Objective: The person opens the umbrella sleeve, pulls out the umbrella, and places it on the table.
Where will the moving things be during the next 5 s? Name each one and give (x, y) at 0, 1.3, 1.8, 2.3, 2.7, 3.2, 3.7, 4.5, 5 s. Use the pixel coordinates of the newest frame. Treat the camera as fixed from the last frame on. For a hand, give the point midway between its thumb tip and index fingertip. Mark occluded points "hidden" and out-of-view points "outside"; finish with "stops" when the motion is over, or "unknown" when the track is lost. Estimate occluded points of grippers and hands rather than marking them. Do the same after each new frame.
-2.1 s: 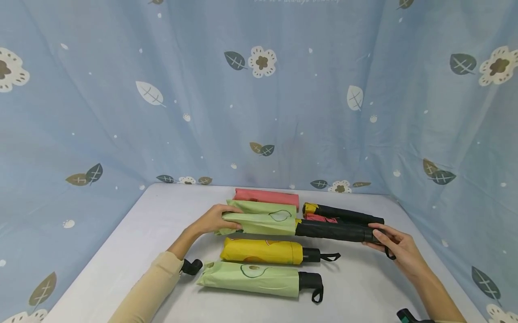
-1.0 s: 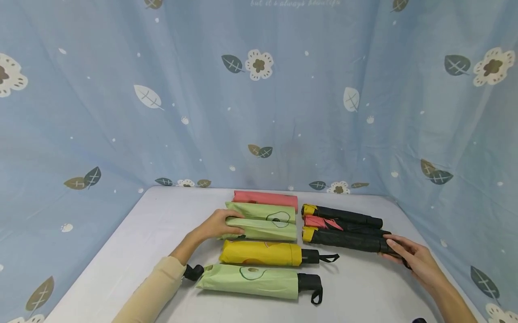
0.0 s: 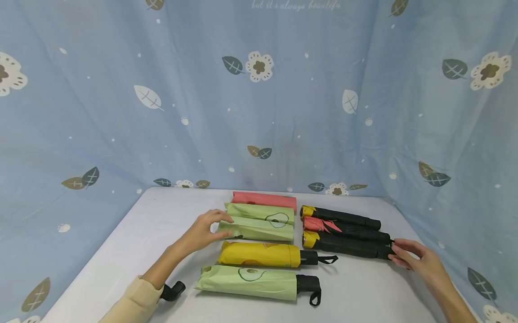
yellow umbrella sleeve: (260, 255) (260, 253) (260, 253) (261, 249) (262, 236) (264, 226) (267, 225) (269, 231) (269, 233)
black folded umbrella with pink tip: (308, 257) (308, 260) (308, 260) (308, 258) (310, 239) (312, 229) (316, 230) (318, 234) (319, 237)
left hand: (230, 232) (248, 253) (248, 257) (247, 252) (248, 241) (249, 232) (253, 228) (255, 231) (253, 233)
right hand: (394, 246) (349, 249) (340, 253) (330, 252) (322, 245) (316, 228) (312, 230) (312, 235) (313, 236)

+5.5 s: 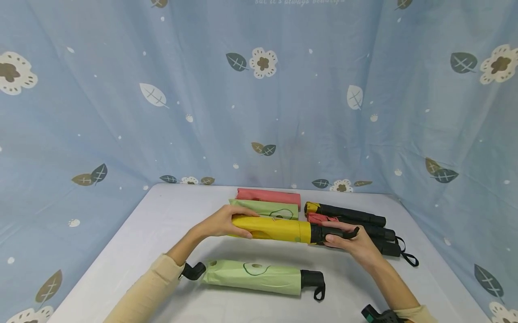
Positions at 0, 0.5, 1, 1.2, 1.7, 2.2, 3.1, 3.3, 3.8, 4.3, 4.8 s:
yellow umbrella sleeve: (270, 229) (270, 227) (269, 228) (267, 228) (261, 228) (256, 230) (255, 240) stops
black folded umbrella with pink tip: (321, 234) (321, 233) (324, 234) (325, 234) (329, 236) (338, 239) (347, 252) (348, 253) (351, 254) (350, 254) (362, 260)
left hand: (253, 229) (252, 228) (250, 226) (247, 226) (241, 225) (236, 227) (237, 235) (240, 236) (238, 231) (235, 237) (237, 249)
right hand: (325, 232) (337, 235) (345, 237) (349, 237) (361, 240) (375, 244) (392, 256) (390, 256) (389, 256) (388, 261) (382, 257)

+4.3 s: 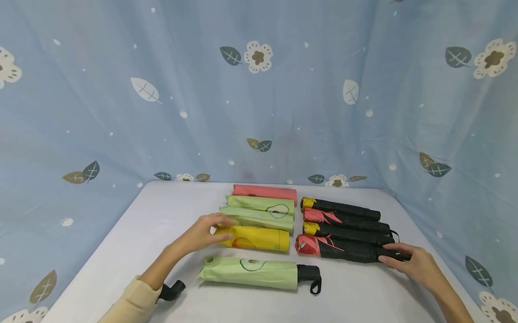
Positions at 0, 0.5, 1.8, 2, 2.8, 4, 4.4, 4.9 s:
black folded umbrella with pink tip: (346, 249) (358, 256) stops
light green avocado-print umbrella sleeve: (249, 272) (249, 272) (250, 271) (252, 268) (256, 265) (263, 247) stops
black folded umbrella with yellow tip: (308, 273) (308, 273) (308, 273) (309, 273) (313, 278) (320, 252) stops
left hand: (231, 234) (233, 246) (234, 277) (235, 273) (244, 268) (245, 250) (246, 253) (248, 254)
right hand: (383, 255) (378, 251) (332, 262) (332, 262) (333, 265) (312, 253) stops

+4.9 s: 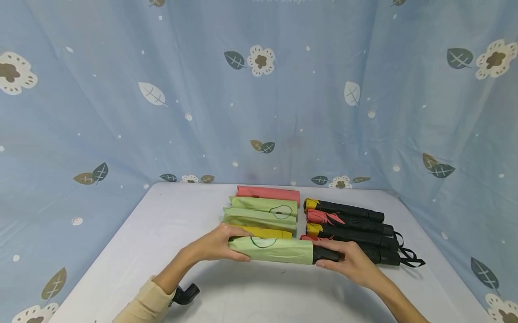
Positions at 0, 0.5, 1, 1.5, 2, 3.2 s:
light green avocado-print umbrella sleeve: (269, 249) (264, 249) (263, 251) (257, 252) (253, 251) (255, 257)
black folded umbrella with yellow tip: (325, 254) (322, 254) (324, 257) (333, 260) (346, 262) (355, 266)
left hand: (251, 253) (247, 252) (245, 253) (240, 252) (236, 250) (240, 255)
right hand: (315, 256) (322, 254) (336, 258) (355, 263) (374, 265) (390, 268)

